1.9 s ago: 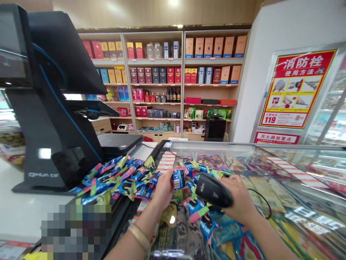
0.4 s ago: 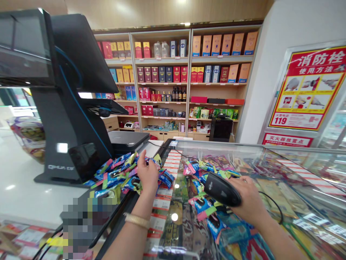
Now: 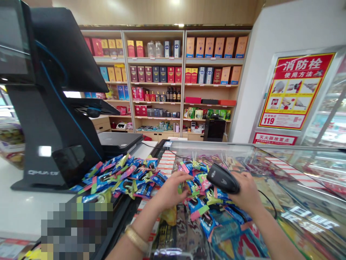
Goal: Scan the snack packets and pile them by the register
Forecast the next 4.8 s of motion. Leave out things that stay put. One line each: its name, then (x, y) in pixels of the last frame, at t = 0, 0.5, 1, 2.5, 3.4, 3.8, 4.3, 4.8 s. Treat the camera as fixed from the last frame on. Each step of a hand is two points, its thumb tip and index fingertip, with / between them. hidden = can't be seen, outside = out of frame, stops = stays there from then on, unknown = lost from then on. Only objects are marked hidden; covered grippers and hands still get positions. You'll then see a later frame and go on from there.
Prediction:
black handheld barcode scanner: (223, 179) (223, 178) (223, 179) (225, 179) (222, 180) (222, 181) (214, 191) (212, 192)
small blue snack packet: (196, 207) (196, 207) (183, 173) hidden hidden hidden hidden hidden
small blue snack packet: hidden hidden hidden (185, 169) (184, 169) (170, 163) (171, 168) (178, 175)
left hand: (186, 192)/(195, 180) (186, 216)/(202, 201) (183, 170)/(187, 177) (145, 166)/(141, 158) (177, 182)/(189, 172) (163, 163)/(165, 159) (177, 172)/(172, 157) (181, 177)/(184, 162)
right hand: (228, 186)/(224, 180) (228, 186)/(226, 181) (227, 186)/(224, 181) (229, 185)/(224, 179) (224, 184)/(224, 181) (226, 187)/(223, 181) (218, 195)/(214, 190) (216, 196)/(217, 196)

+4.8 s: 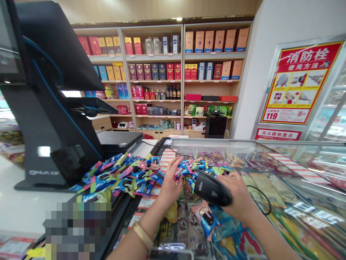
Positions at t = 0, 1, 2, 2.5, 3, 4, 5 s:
black handheld barcode scanner: (212, 189) (216, 185) (216, 183) (217, 183) (214, 186) (218, 183) (220, 178)
left hand: (180, 175)/(183, 159) (145, 161)/(144, 152) (179, 181)/(182, 166) (180, 169)/(181, 166) (186, 175)/(184, 161) (159, 172)/(163, 163) (201, 229)/(215, 217)
right hand: (216, 194)/(217, 194) (221, 191)/(215, 184) (221, 190)/(218, 186) (222, 189)/(220, 186) (220, 192)/(215, 186) (223, 189)/(219, 185) (224, 185)/(220, 177)

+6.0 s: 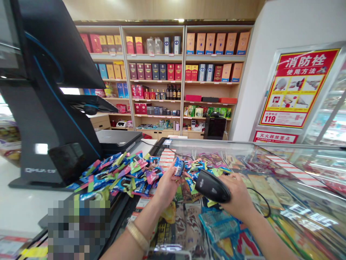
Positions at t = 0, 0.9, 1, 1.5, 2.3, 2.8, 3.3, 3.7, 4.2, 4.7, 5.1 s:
black handheld barcode scanner: (212, 187) (221, 180) (225, 177) (226, 174) (223, 178) (208, 192) (208, 192) (220, 179) stops
blue snack packet with pink ends: (178, 168) (165, 177) (166, 178) hidden hidden hidden hidden hidden hidden hidden hidden
blue snack packet with pink ends: hidden hidden (193, 186) (191, 186) (179, 179) (177, 173) (176, 174) (168, 184) (152, 202) stops
blue snack packet with pink ends: hidden hidden hidden hidden hidden hidden hidden (203, 185) (203, 185) (202, 184) (181, 170)
left hand: (177, 167)/(179, 162) (159, 166)/(162, 158) (157, 168)/(161, 162) (189, 196)/(194, 187) (173, 166)/(173, 173) (171, 168)/(171, 171) (170, 168)/(172, 170) (177, 186)/(176, 187) (192, 187)/(195, 173) (197, 192)/(202, 173) (178, 170)/(184, 168)
right hand: (219, 194)/(214, 189) (225, 186)/(222, 179) (228, 184)/(225, 177) (230, 182)/(228, 173) (226, 185)/(223, 177) (217, 197)/(212, 192) (217, 197)/(212, 193) (222, 186)/(220, 180) (228, 184)/(224, 177) (226, 184)/(222, 176) (226, 184)/(223, 180)

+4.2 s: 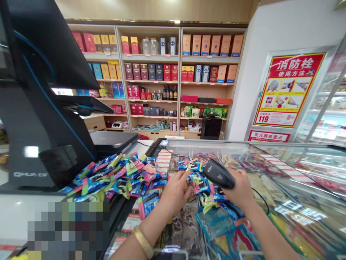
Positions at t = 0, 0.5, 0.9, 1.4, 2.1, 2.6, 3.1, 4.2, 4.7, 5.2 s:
black handheld barcode scanner: (218, 174) (216, 176) (217, 176) (208, 190) (208, 191) (218, 176) (230, 167) (221, 178) (209, 189) (212, 187)
blue snack packet with pink ends: (199, 185) (198, 183) (177, 170) (173, 170) (172, 170) (168, 178) hidden hidden hidden hidden
blue snack packet with green ends: hidden hidden hidden hidden hidden hidden hidden (181, 185) (177, 182) (173, 182)
left hand: (188, 187)/(191, 173) (193, 192)/(198, 173) (174, 170)/(180, 169) (169, 164)/(175, 168) (169, 164)/(174, 168) (167, 181)/(171, 171) (179, 193)/(179, 183) (175, 169)/(174, 174) (170, 167)/(170, 171) (169, 166)/(169, 169)
right hand: (223, 183)/(220, 177) (221, 183)/(217, 176) (221, 183)/(218, 179) (214, 195)/(212, 193) (214, 196)/(212, 195) (223, 183)/(220, 178) (230, 174)/(232, 171) (223, 184)/(221, 178) (213, 195)/(213, 193) (217, 192)/(215, 190)

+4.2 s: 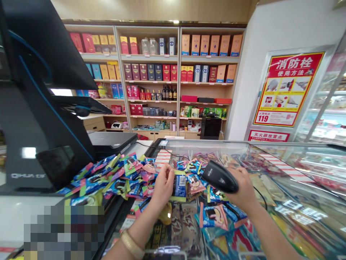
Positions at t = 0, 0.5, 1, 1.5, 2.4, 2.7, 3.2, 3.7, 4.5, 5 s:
black handheld barcode scanner: (220, 178) (208, 189) (211, 187) (221, 172) (224, 169) (227, 168) (212, 183) (210, 184) (223, 172) (227, 168)
blue snack packet with green ends: (180, 186) (175, 182) (172, 183) (157, 191) (155, 185) stops
blue snack packet with pink ends: (214, 216) (214, 216) (214, 216) (214, 216) (211, 211) (185, 172) (175, 172) (177, 173) hidden hidden
left hand: (173, 169)/(172, 175) (169, 167)/(168, 171) (167, 166)/(167, 170) (156, 170)/(159, 170) (205, 223)/(213, 200) (183, 172)/(187, 171) (171, 167)/(180, 169) (173, 169)/(182, 171) (154, 170)/(154, 165) (193, 191)/(195, 187)
right hand: (222, 184)/(220, 178) (212, 195)/(212, 193) (216, 192)/(214, 191) (224, 179)/(223, 176) (227, 177)/(225, 168) (228, 176)/(228, 172) (217, 189)/(213, 185) (216, 190)/(214, 187) (225, 179)/(223, 172) (229, 176)/(228, 171)

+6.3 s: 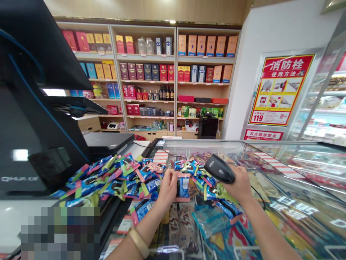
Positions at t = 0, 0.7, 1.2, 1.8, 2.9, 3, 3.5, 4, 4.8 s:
black handheld barcode scanner: (220, 170) (207, 188) (207, 187) (214, 176) (219, 168) (218, 169) (219, 169) (215, 176) (208, 185)
blue snack packet with pink ends: (183, 187) (177, 180) (177, 180) hidden (137, 181) stops
blue snack packet with green ends: hidden hidden hidden (180, 166) (185, 164) (185, 165) (185, 170) (176, 164) (177, 164)
left hand: (177, 172)/(176, 178) (169, 169)/(167, 175) (169, 169)/(168, 175) (138, 160)/(136, 158) (189, 179)/(193, 161) (188, 178)/(192, 164) (188, 175)/(185, 162) (174, 161)/(178, 163) (174, 160)/(180, 167)
right hand: (222, 177)/(220, 171) (214, 192)/(211, 190) (214, 192)/(210, 190) (218, 183)/(215, 177) (223, 175)/(221, 170) (222, 175)/(221, 171) (221, 175)/(220, 170) (217, 182)/(216, 176) (211, 189)/(211, 187)

